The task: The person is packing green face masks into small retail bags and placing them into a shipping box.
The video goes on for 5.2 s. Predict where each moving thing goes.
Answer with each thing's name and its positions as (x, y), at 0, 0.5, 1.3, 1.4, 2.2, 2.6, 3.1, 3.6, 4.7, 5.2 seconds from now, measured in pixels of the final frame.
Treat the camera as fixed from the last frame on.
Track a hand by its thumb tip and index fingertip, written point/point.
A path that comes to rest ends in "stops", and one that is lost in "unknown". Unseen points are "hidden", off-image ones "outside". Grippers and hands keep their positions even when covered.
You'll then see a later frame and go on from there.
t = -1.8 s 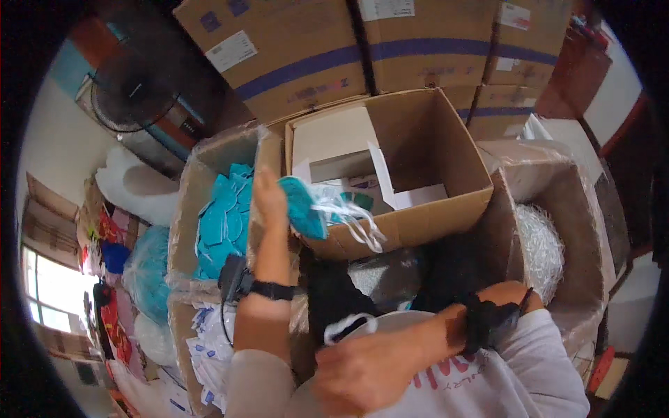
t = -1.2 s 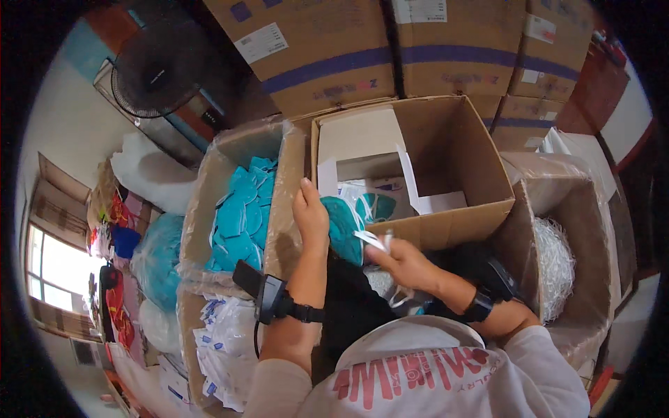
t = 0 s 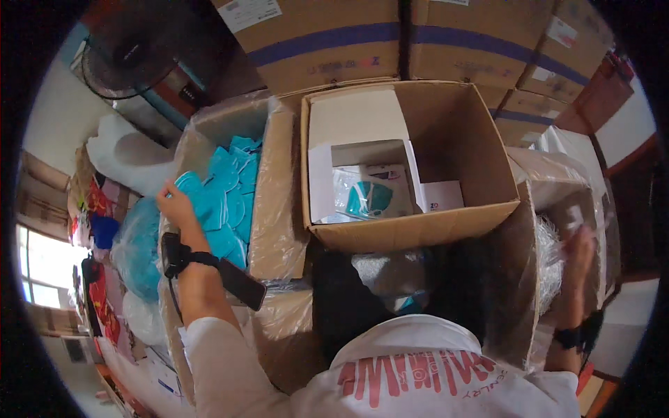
white printed mask pouch: (369, 194) (376, 183) (375, 153) (376, 150) (438, 158) (428, 198) (404, 289) (369, 370) (327, 339) (339, 347)
white printed mask pouch: hidden hidden hidden hidden (367, 182) (365, 203) hidden hidden hidden hidden
teal face mask with white straps: hidden hidden hidden hidden hidden hidden hidden hidden (338, 294) (361, 290)
left hand: (169, 182)/(167, 187) (371, 199)/(367, 192) (339, 164)/(347, 165) (335, 161)/(346, 162) (355, 179)/(351, 177) (364, 206)/(364, 200) (381, 236)/(378, 226) (380, 285)/(374, 280) (316, 262)/(318, 260) (322, 256)/(323, 252)
right hand: (575, 232)/(565, 240) (527, 215)/(529, 210) (384, 193)/(381, 172) (385, 188)/(382, 169) (446, 164)/(433, 164) (435, 188)/(421, 186) (428, 242)/(427, 224) (406, 298)/(414, 288) (389, 365)/(390, 356) (381, 306)/(383, 295)

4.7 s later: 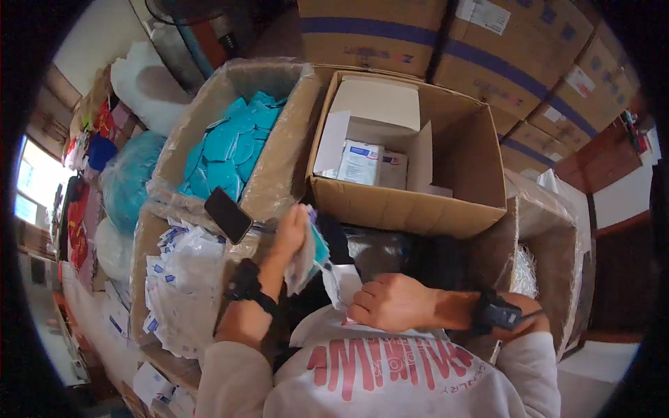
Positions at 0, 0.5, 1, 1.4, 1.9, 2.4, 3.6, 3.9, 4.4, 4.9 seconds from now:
white printed mask pouch: (311, 256) (333, 234) (342, 234) (332, 231) (332, 253) (149, 250) hidden hidden hidden hidden
teal face mask with white straps: (320, 249) (350, 230) (361, 201) (400, 262) (389, 288) (493, 212) (403, 258) (424, 213) (387, 225) (379, 226)
teal face mask with white straps: hidden hidden hidden hidden hidden (483, 128) (373, 171) (405, 199) (376, 212) hidden
left hand: (308, 210)/(309, 211) (323, 188)/(323, 187) (312, 183)/(316, 181) (300, 194)/(305, 193) (345, 212)/(343, 210) (114, 243)/(113, 241) (371, 190)/(371, 177) (393, 221)/(404, 184) (378, 220)/(378, 223) (377, 243)/(380, 233)
right hand: (360, 318)/(363, 309) (366, 250)/(369, 242) (387, 206)/(375, 209) (383, 218)/(375, 212) (356, 247)/(367, 246) (502, 158)/(490, 158) (420, 205)/(413, 194) (442, 178)/(444, 171) (402, 213)/(404, 195) (404, 203)/(405, 205)

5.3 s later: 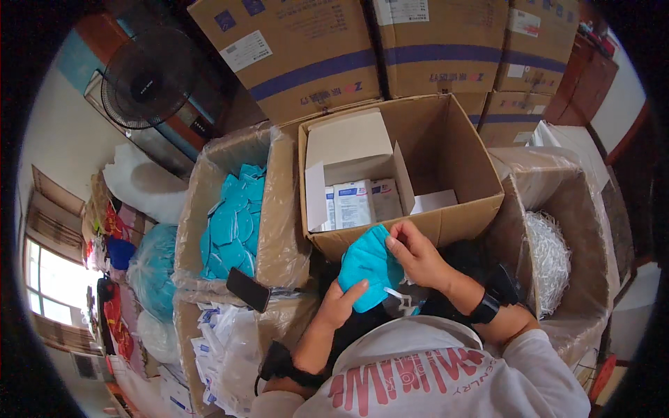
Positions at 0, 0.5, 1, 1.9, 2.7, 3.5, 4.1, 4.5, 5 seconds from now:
teal face mask with white straps: (370, 269) (374, 271) (370, 280) (290, 263) (344, 318) (344, 349) (326, 277) (307, 248) (287, 247)
left hand: (364, 280)/(371, 269) (358, 263)/(361, 249) (356, 232)/(355, 236) (284, 212)/(280, 215) (346, 271)/(356, 254) (399, 354)/(405, 355) (308, 216)/(323, 236) (285, 172)/(295, 186) (264, 179)/(272, 190)
right hand: (390, 242)/(393, 241) (384, 249)/(388, 242) (382, 248)/(375, 244) (407, 255)/(404, 270) (372, 268)/(367, 279) (445, 356)/(442, 354) (453, 216)/(448, 235) (357, 248)/(341, 284) (359, 293)/(351, 306)

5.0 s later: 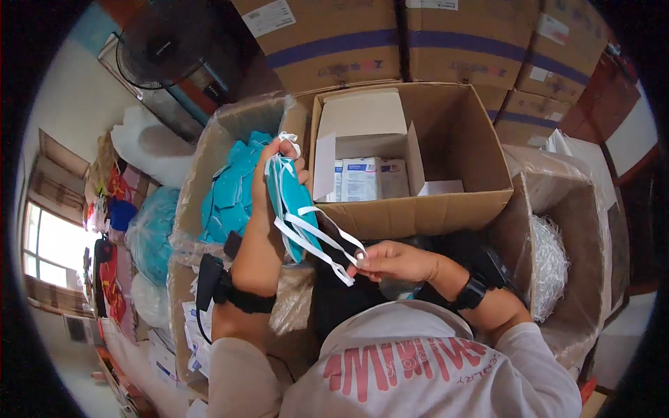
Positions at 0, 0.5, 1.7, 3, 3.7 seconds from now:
teal face mask with white straps: (292, 209) (292, 208) (260, 210) (243, 225) (340, 297)
left hand: (275, 137)/(283, 149) (278, 139)/(284, 149) (245, 146)/(250, 156) (228, 178)/(231, 179) (362, 254)/(364, 262)
right hand: (359, 265)/(349, 278) (356, 236)/(345, 247) (339, 230)/(339, 244) (367, 235)/(364, 251) (366, 244)/(366, 246)

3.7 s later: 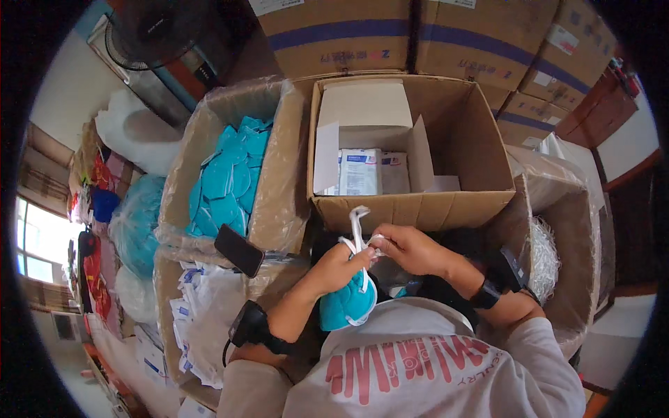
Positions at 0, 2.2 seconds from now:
teal face mask with white straps: (348, 300) (347, 323)
left hand: (371, 254)/(372, 262) (380, 291)/(378, 286)
right hand: (377, 244)/(375, 245) (449, 266)/(445, 275)

